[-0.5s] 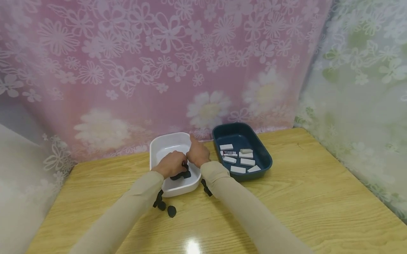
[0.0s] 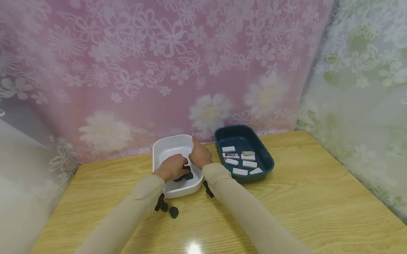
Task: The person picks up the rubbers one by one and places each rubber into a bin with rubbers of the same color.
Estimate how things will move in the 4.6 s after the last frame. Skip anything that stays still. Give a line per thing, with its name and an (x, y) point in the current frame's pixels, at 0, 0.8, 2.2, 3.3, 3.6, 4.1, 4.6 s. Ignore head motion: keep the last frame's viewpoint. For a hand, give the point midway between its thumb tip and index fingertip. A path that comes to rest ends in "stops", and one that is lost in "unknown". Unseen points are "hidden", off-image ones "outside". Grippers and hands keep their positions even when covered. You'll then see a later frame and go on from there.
small rounded black rubber: (165, 207) (165, 207) (159, 203) (179, 164) (180, 167) (179, 167) (177, 169)
left hand: (193, 168) (169, 175) (166, 204) (184, 170) (184, 170) (183, 170) (174, 180)

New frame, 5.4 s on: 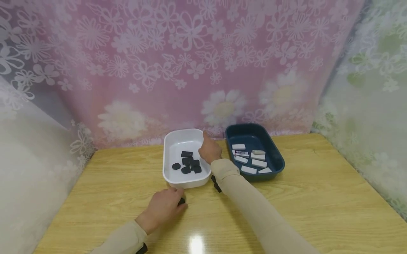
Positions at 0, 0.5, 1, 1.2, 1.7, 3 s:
oval black rubber: (181, 202) (180, 202) (179, 176) (177, 161) (179, 149) hidden
left hand: (188, 201) (187, 202) (187, 179) (185, 163) (185, 151) (186, 155)

